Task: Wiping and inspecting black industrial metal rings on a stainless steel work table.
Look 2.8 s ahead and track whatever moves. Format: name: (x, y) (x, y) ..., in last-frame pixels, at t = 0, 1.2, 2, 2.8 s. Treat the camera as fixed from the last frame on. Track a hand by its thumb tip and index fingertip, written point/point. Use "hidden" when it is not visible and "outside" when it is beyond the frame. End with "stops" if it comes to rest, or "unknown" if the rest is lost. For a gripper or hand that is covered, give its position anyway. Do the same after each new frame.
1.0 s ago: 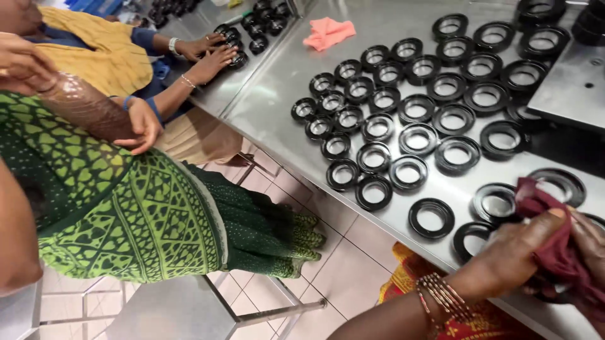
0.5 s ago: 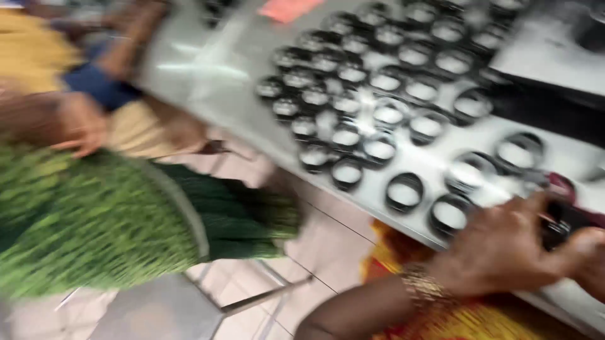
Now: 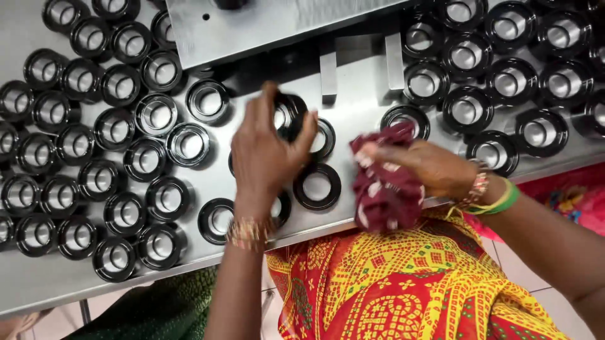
maroon patterned cloth: (388, 184) (388, 157) (385, 168) (385, 168)
black metal ring: (285, 114) (286, 89) (277, 97) (277, 130)
black metal ring: (254, 134) (254, 134) (247, 137) (238, 156)
black metal ring: (314, 140) (314, 140) (311, 129) (330, 136)
black metal ring: (270, 207) (270, 207) (259, 212) (197, 240)
black metal ring: (220, 221) (220, 221) (208, 229) (150, 245)
left hand: (316, 118)/(277, 89) (299, 95)/(282, 71) (261, 224)/(217, 214) (147, 269)/(139, 252)
right hand: (373, 151)/(359, 168) (398, 153)/(390, 123) (295, 141)/(265, 130) (291, 154)/(258, 140)

